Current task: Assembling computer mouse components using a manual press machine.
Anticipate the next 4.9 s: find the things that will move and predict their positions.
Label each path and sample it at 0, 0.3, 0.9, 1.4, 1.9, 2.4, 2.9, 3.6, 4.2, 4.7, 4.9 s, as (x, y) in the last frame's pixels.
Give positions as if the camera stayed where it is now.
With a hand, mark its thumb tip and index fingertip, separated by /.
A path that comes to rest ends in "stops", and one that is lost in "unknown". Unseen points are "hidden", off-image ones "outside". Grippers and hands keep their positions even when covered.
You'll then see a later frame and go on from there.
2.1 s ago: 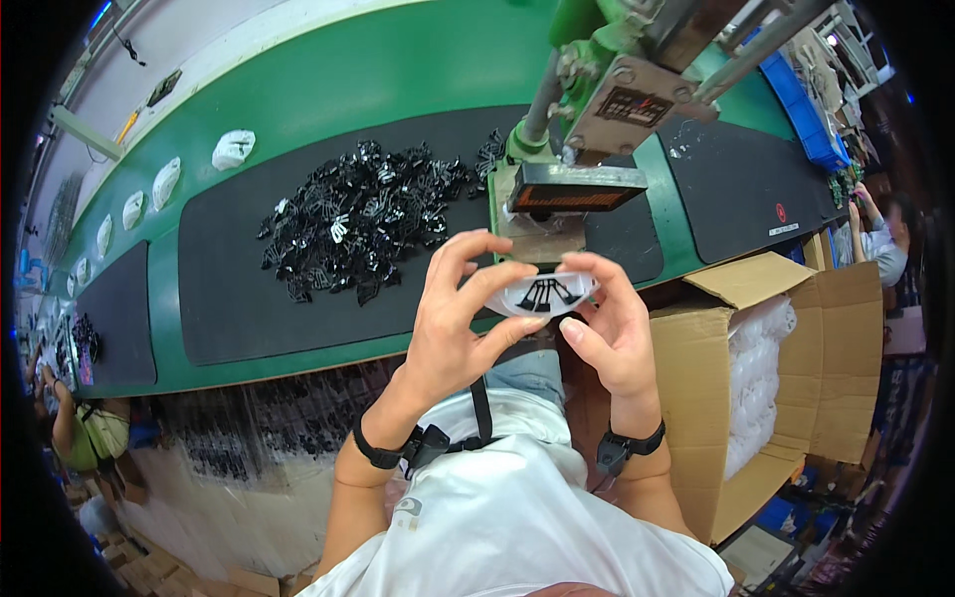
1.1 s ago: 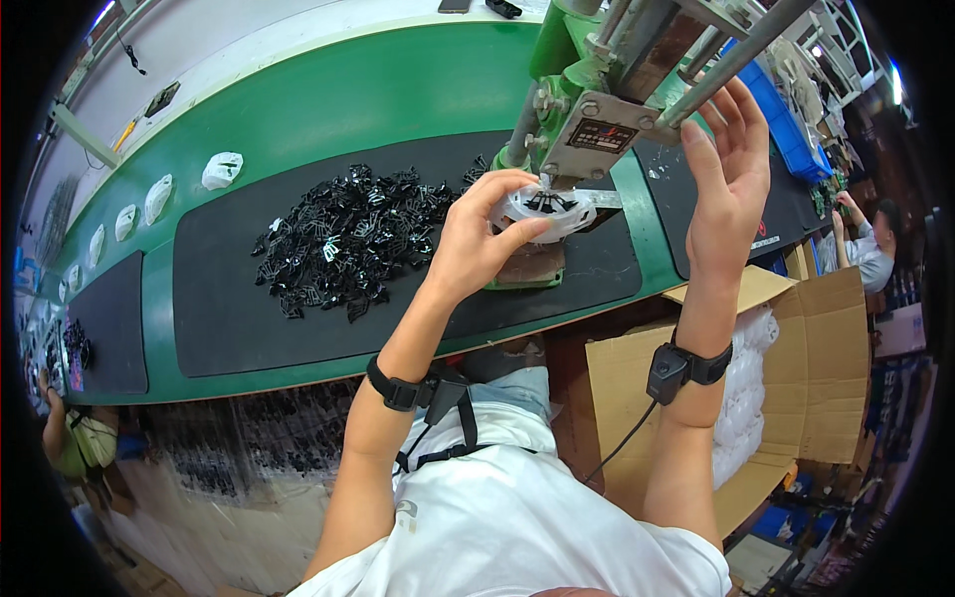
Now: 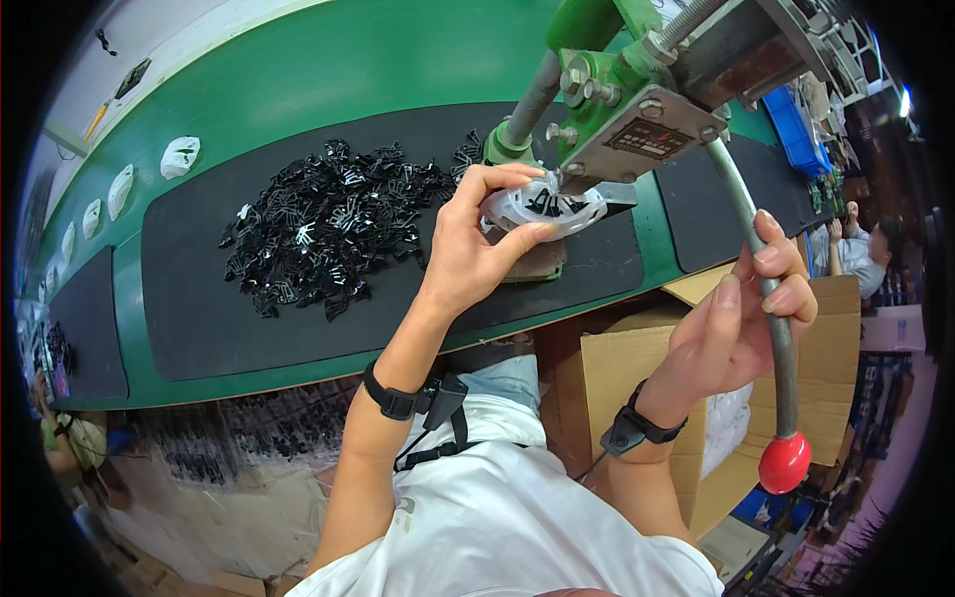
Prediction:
white mouse shell with black insert: (546, 210) (546, 211) (546, 211) (344, 86) (263, 109) stops
white mouse shell: hidden hidden hidden hidden hidden (733, 397) (442, 401) (388, 376) (373, 361) (391, 363) (394, 363)
metal press lever with red knob: (768, 284) (737, 282) (815, 259) (793, 85) stops
black ribbed plastic insert: hidden hidden hidden (443, 264) (443, 264) (443, 264) (443, 264) (435, 265) (440, 319) (424, 379) (420, 373)
left hand: (548, 233)/(527, 184) (551, 232)/(525, 186) (542, 236)/(525, 191) (324, 72)/(324, 73) (246, 68)/(233, 61) (402, 390)/(405, 340) (443, 440)/(450, 383) (376, 384)/(387, 320) (392, 377)/(338, 350) (435, 384)/(369, 352) (449, 394)/(376, 353)
right hand: (724, 284)/(774, 295) (698, 292)/(735, 307) (752, 263)/(823, 236) (795, 307)/(795, 288) (689, 402)/(698, 406) (724, 402)/(739, 387) (458, 410)/(424, 364) (445, 274)/(440, 232) (450, 309)/(453, 294) (439, 362)/(440, 349) (439, 357)/(443, 344)

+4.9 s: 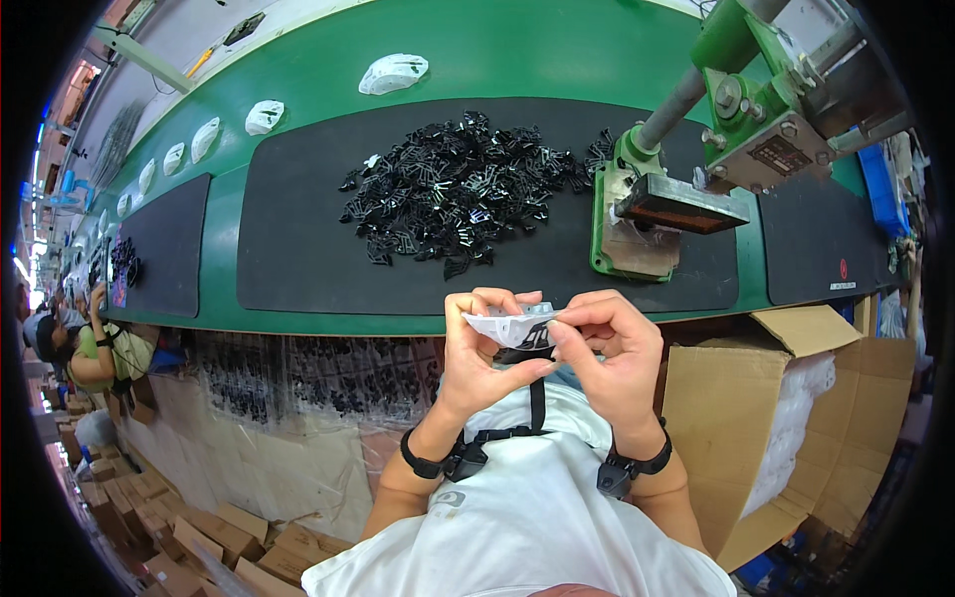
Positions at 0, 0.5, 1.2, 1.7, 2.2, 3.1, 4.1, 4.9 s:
white mouse shell: (507, 327) (507, 329) (549, 338) (655, 258) (692, 208) (676, 214) stops
metal press lever with red knob: (877, 134) (877, 134) (877, 134) (877, 134) (877, 134) (898, 143) (888, 278) (899, 145)
black ribbed plastic insert: (537, 337) (536, 331) (554, 344) (646, 258) (690, 200) (673, 207) (680, 207) (675, 200)
left hand: (550, 368)/(490, 315) (552, 360)/(486, 320) (557, 361)/(513, 326) (624, 279)/(630, 231) (668, 221)/(655, 177) (654, 225)/(648, 188) (659, 229)/(656, 185) (655, 222)/(649, 184)
right hand: (554, 328)/(561, 316) (554, 315)/(563, 306) (569, 336)/(572, 323) (659, 258)/(667, 244) (744, 222)/(766, 198) (886, 173)/(897, 118) (837, 272)/(874, 255) unknown

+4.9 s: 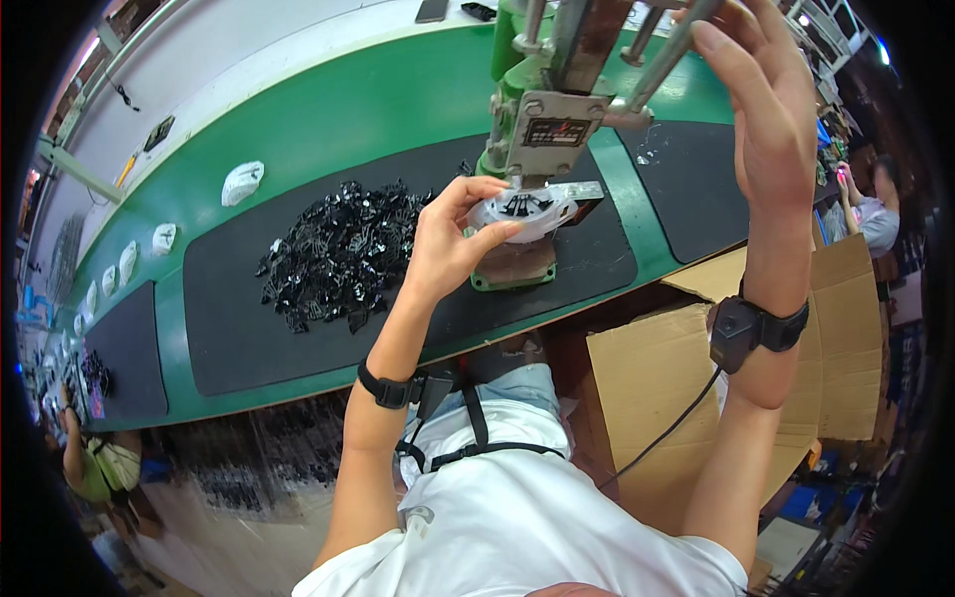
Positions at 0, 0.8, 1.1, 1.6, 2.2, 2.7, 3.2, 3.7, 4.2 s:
white mouse shell: (525, 213) (513, 219) (504, 230) (259, 162) (278, 155) (242, 178) stops
white mouse shell: hidden hidden hidden hidden hidden (644, 330) (398, 393) (409, 380) (402, 347)
metal press lever with red knob: (680, 42) (641, 251) (752, 103) outside stops
black ribbed plastic insert: (522, 206) (532, 214) (522, 223) (294, 137) hidden hidden hidden hidden hidden
black ribbed plastic insert: hidden hidden hidden hidden hidden hidden (426, 261) (429, 265) (438, 289)
left hand: (513, 232)/(499, 200) (516, 235)/(504, 201) (507, 247)/(492, 207) (272, 137)/(269, 144) (286, 136)/(269, 137) (503, 352)/(493, 274) (406, 417)/(379, 389) (417, 402)/(393, 374) (416, 365)/(388, 341)
right hand: (723, 37)/outside (626, 269)/(640, 286) (707, 144)/(737, 61) (594, 60)/(572, 44) (552, 112)/(536, 94) (627, 341)/(623, 322) (438, 267)/(435, 260) (433, 264)/(439, 255) (451, 282)/(447, 279)

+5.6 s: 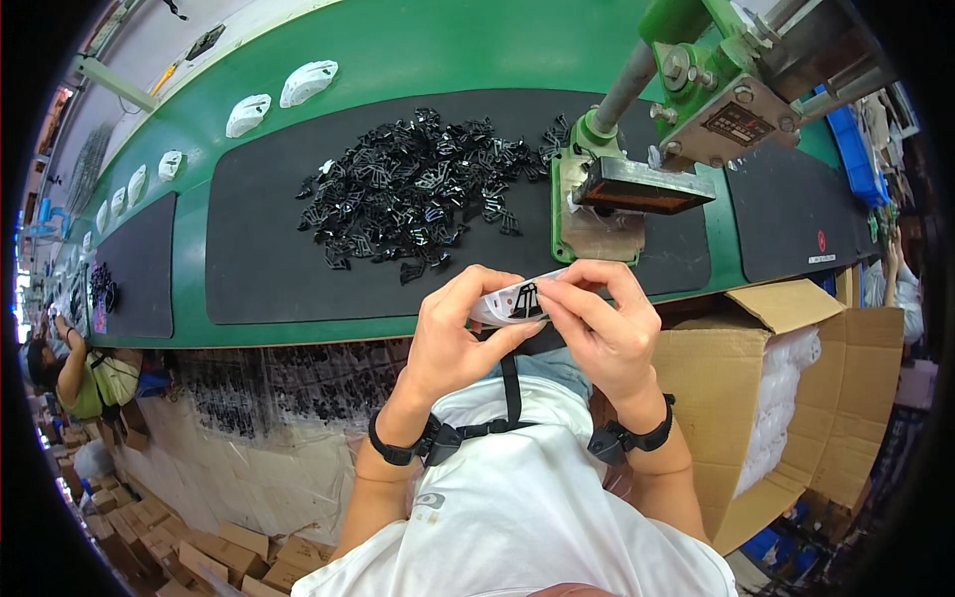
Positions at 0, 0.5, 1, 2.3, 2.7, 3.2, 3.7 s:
white mouse shell: (519, 300) (551, 275) (627, 191) (635, 197) (632, 193) (445, 103) (355, 62)
metal press lever with red knob: (848, 90) (848, 90) (848, 90) (789, 271) (804, 276) hidden hidden
black ribbed plastic insert: (525, 301) (557, 275) (631, 185) (636, 192) (632, 187) (447, 85) hidden
left hand: (536, 325)/(517, 284) (568, 301)/(547, 263) (625, 218)/(619, 165) (636, 219)/(616, 169) (631, 211)/(614, 167) (443, 97)/(422, 85) (356, 47)/(315, 49)
right hand: (548, 297)/(550, 280) (592, 314)/(580, 266) (765, 211)/(781, 173) (751, 254)/(779, 269) (747, 238)/(772, 255) (800, 232)/(809, 184) (741, 444)/(749, 444)

